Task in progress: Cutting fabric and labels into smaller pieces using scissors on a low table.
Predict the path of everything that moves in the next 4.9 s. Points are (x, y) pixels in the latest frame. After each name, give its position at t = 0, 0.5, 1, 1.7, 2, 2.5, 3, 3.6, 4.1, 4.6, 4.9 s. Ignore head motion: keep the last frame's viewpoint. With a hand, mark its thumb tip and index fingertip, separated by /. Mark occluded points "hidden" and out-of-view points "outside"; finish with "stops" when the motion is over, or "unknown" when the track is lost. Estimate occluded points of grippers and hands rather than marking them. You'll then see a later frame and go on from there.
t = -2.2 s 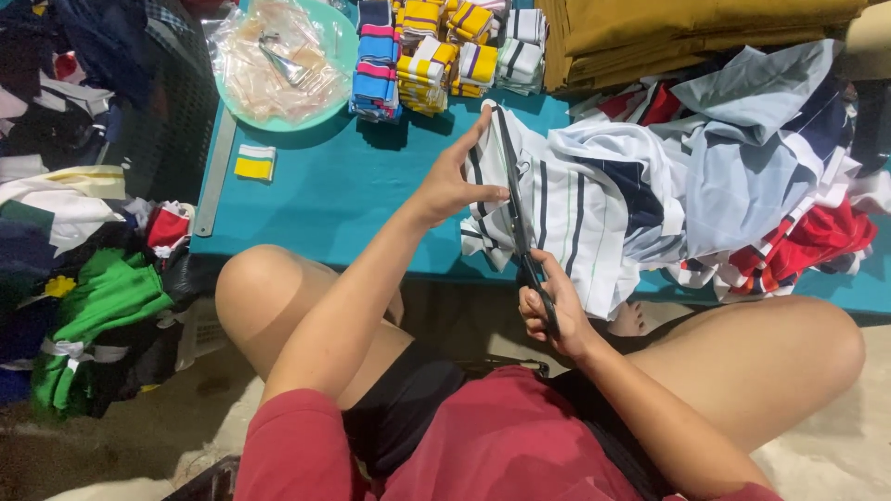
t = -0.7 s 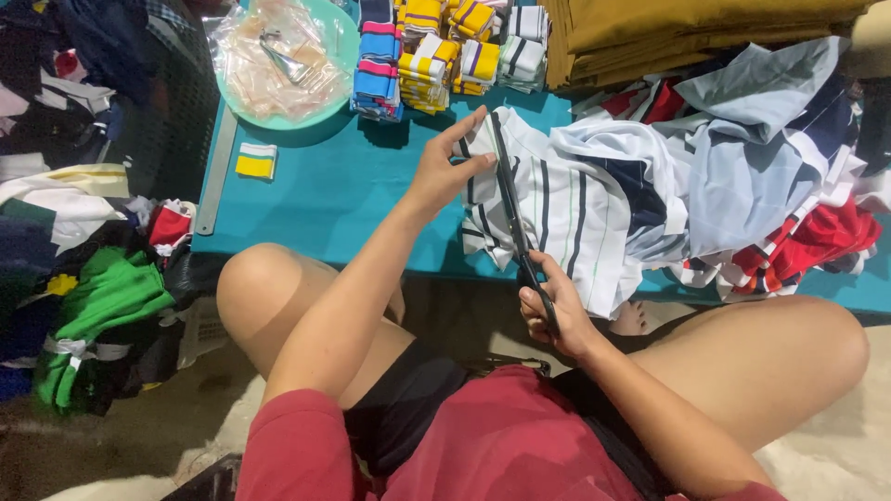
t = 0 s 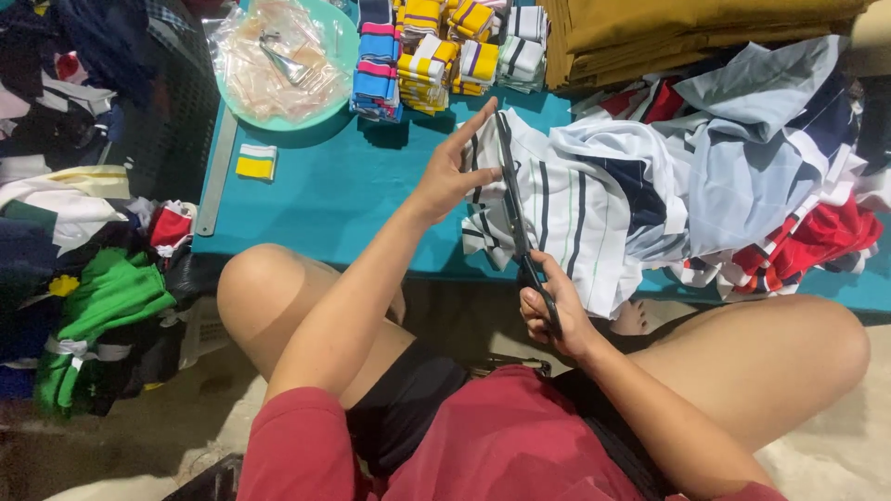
narrow white fabric strip with black stripe: (484, 150) (449, 132) (454, 150) (466, 140) (471, 141) (460, 130) (458, 140) (460, 140) (467, 148) (456, 141) (465, 141)
left hand: (502, 170)/(495, 101) (437, 125)/(447, 96) (443, 137)/(466, 114) (483, 153)/(478, 97) (490, 160)/(483, 101) (477, 133)/(467, 88) (481, 133)/(452, 105) (465, 126)/(462, 148) (455, 143)/(484, 118) (471, 146)/(476, 109) (485, 155)/(484, 106)

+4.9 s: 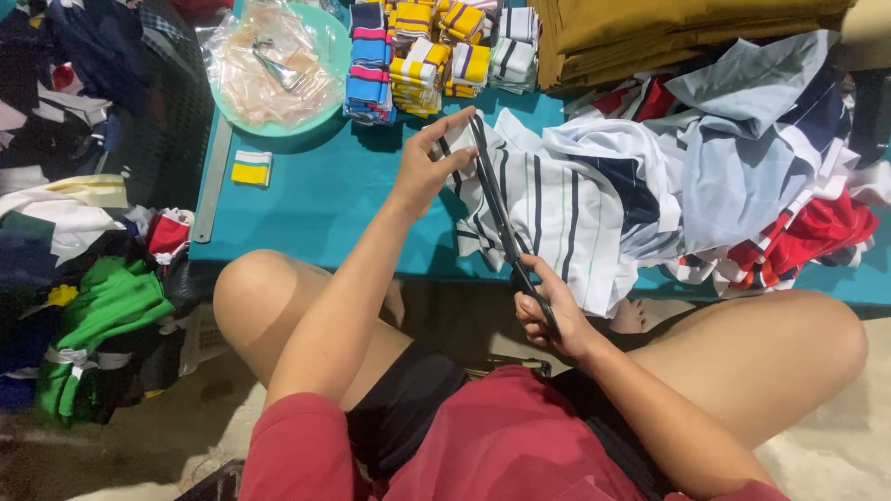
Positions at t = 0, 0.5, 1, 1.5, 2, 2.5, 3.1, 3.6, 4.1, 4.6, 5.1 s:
narrow white fabric strip with black stripe: (458, 143) (457, 152) (465, 145) (474, 155) (474, 156) (466, 149) (467, 150) (469, 151) (464, 147) (469, 151) (469, 152)
left hand: (478, 157)/(476, 108) (463, 138)/(464, 103) (487, 162)/(476, 108) (498, 183)/(481, 106) (499, 187)/(480, 107) (485, 163)/(478, 110) (494, 179)/(477, 103) (495, 182)/(477, 104) (484, 167)/(474, 108) (491, 175)/(479, 108) (492, 181)/(477, 109)

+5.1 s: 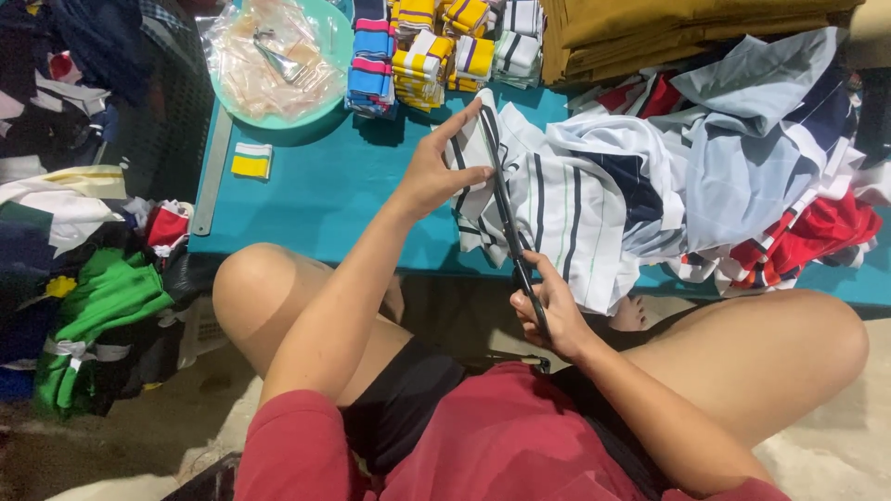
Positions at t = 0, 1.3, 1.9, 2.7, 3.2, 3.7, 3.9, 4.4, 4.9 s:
left hand: (495, 176)/(480, 103) (499, 177)/(481, 101) (491, 173)/(480, 107) (501, 182)/(483, 103) (485, 154)/(476, 105) (498, 173)/(483, 101) (494, 152)/(477, 105) (481, 150)/(481, 159) (479, 139)/(479, 155)

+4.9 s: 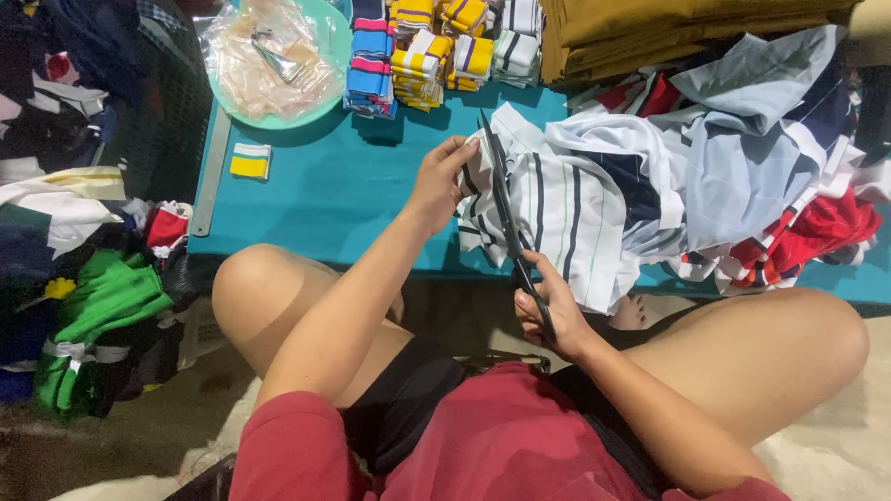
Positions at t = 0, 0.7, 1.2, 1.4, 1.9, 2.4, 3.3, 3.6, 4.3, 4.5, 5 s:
narrow white fabric strip with black stripe: (476, 163) (473, 166) (474, 166) (474, 165) (473, 169) (474, 169) (479, 172) (484, 177) stops
left hand: (479, 138)/(479, 154) (478, 135)/(480, 154) (481, 140)/(482, 159) (482, 140)/(485, 159) (484, 138)/(480, 160) (486, 138)/(477, 158) (491, 145)/(484, 162) (496, 148)/(491, 164) (501, 156)/(496, 168) stops

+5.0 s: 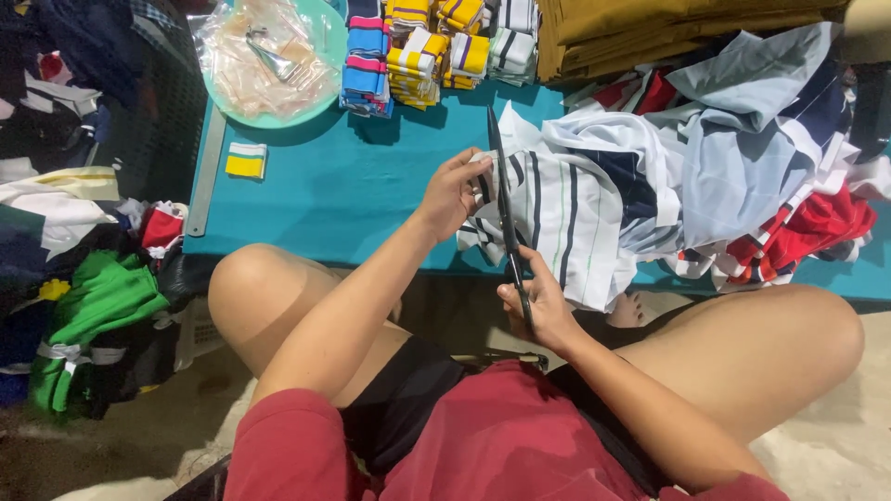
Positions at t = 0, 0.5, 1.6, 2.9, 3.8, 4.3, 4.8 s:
large black scissors: (508, 221) (556, 186) (573, 166) stops
white fabric with dark stripes: (558, 216) (591, 255) stops
narrow white fabric strip with black stripe: (483, 178) (485, 183) hidden (583, 190) (540, 208) (580, 192) (552, 192)
left hand: (497, 153)/(491, 165) (499, 184)/(493, 184) (494, 256)/(488, 185) (520, 225)/(523, 234) (530, 219)/(539, 211) (297, 74)/(300, 88) (545, 223)/(542, 181)
right hand: (499, 290)/(508, 254) (582, 250)/(575, 204) (532, 197)/(532, 163) (676, 182)/(649, 147) (540, 228)/(524, 202) (578, 205)/(561, 185) (583, 199)/(558, 179)

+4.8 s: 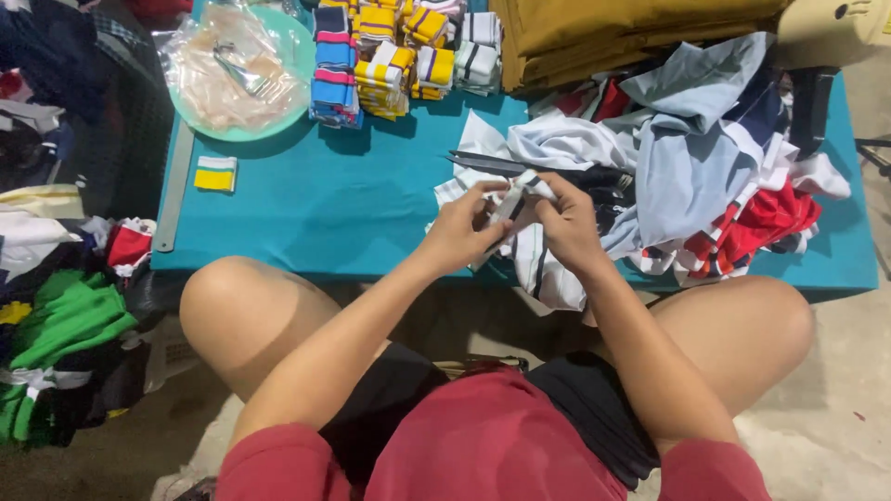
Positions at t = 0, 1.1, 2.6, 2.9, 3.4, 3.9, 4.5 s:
narrow white fabric strip with black stripe: (515, 196) (510, 171) (440, 185) (453, 195) (460, 190) (465, 189) (490, 209)
left hand: (510, 225)/(506, 186) (471, 207)/(475, 159) (450, 170)/(457, 155) (462, 183)/(470, 173) (466, 193)/(471, 182) (456, 210)/(464, 186) (479, 218)/(474, 222)
right hand: (544, 202)/(519, 183) (539, 198)/(545, 168) (530, 201)/(509, 168) (515, 160)/(478, 166) (476, 214)/(477, 185) (472, 213)/(470, 203) (495, 217)/(477, 191)

